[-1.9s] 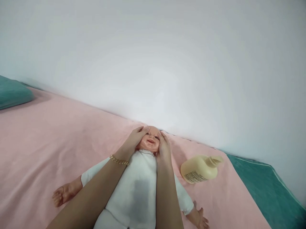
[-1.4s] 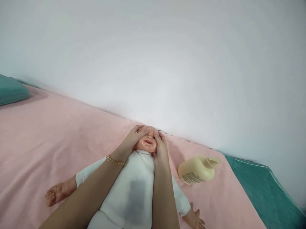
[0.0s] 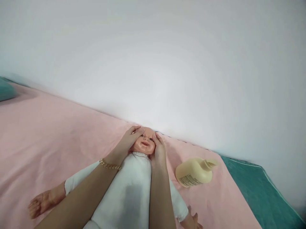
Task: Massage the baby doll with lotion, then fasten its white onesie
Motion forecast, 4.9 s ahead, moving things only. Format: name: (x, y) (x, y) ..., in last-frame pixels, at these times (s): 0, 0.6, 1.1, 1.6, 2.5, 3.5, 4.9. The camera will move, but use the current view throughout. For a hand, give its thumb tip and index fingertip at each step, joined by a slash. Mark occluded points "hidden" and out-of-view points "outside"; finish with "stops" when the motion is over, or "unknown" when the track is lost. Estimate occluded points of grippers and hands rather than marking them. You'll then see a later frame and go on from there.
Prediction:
baby doll in white onesie: (130, 188) (128, 195) stops

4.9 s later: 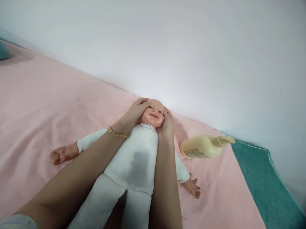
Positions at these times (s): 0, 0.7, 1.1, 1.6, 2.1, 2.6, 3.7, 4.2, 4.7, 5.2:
left hand: (152, 102)/(151, 101) (148, 112)/(148, 107) (150, 122)/(148, 108) (150, 121)/(146, 106) (144, 115)/(143, 103) (146, 115)/(142, 103) (145, 115)/(145, 104) (149, 115)/(146, 103) (152, 119)/(148, 104) (146, 114)/(146, 103)
right hand: (163, 110)/(163, 106) (163, 118)/(163, 112) (154, 122)/(166, 114) (154, 121)/(166, 113) (160, 120)/(167, 114) (154, 121)/(166, 114) (162, 120)/(166, 114) (156, 120)/(167, 114) (156, 121)/(166, 114) (163, 121)/(165, 114)

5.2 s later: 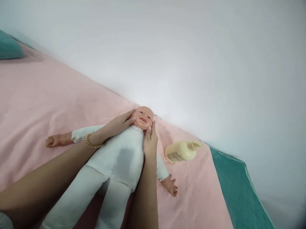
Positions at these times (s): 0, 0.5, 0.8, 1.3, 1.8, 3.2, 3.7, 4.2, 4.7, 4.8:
left hand: (137, 117)/(138, 108) (140, 118)/(140, 108) (142, 122)/(141, 110) (140, 120)/(137, 107) (136, 116)/(137, 107) (137, 115)/(139, 108) (141, 121)/(140, 109) (135, 112)/(139, 108) (141, 124)/(140, 109) (140, 122)/(140, 109)
right hand: (151, 125)/(154, 120) (146, 124)/(155, 120) (143, 123)/(154, 119) (145, 124)/(154, 118) (150, 123)/(155, 119) (147, 122)/(155, 119) (144, 123)/(155, 119) (150, 123)/(155, 119) (142, 124)/(154, 119) (143, 124)/(155, 118)

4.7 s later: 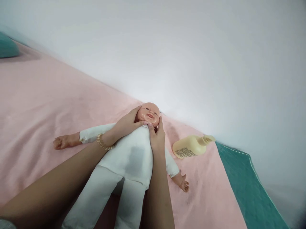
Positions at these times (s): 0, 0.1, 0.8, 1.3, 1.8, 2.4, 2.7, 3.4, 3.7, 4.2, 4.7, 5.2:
left hand: (149, 121)/(146, 106) (148, 119)/(145, 106) (143, 112)/(143, 104) (163, 114)/(161, 116) (219, 131)/(207, 145) (213, 133)/(205, 146) (197, 128)/(185, 141) (155, 158)/(159, 113) (115, 122)/(138, 126) (130, 131)/(136, 133) (142, 168)/(152, 155) (126, 131)/(131, 122)
right hand: (150, 121)/(160, 115) (151, 121)/(161, 115) (159, 121)/(161, 115) (202, 139)/(194, 126) (220, 152)/(215, 139) (217, 153)/(214, 138) (219, 149)/(217, 135) (160, 135)/(138, 112) (157, 134)/(145, 118) (130, 148)/(134, 131) (153, 146)/(156, 135) (139, 152)/(140, 136)

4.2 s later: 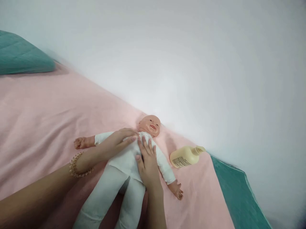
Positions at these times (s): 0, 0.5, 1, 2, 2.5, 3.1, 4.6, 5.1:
left hand: (137, 137)/(140, 139) (144, 170)/(152, 160) (131, 137)/(136, 131) (127, 142)/(137, 137) (144, 163)/(150, 158) (131, 138)/(136, 133) (139, 173)/(144, 171) (135, 177)/(145, 143)
right hand: (135, 152)/(138, 138) (153, 152)/(156, 144) (142, 155)/(143, 143) (146, 153)/(153, 143) (152, 154)/(154, 144) (146, 157)/(149, 142) (150, 154)/(154, 145) (150, 155)/(154, 145)

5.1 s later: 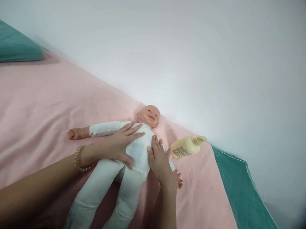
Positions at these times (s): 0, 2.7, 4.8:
left hand: (133, 167)/(144, 134) (102, 127)/(98, 117) (88, 120)/(85, 114)

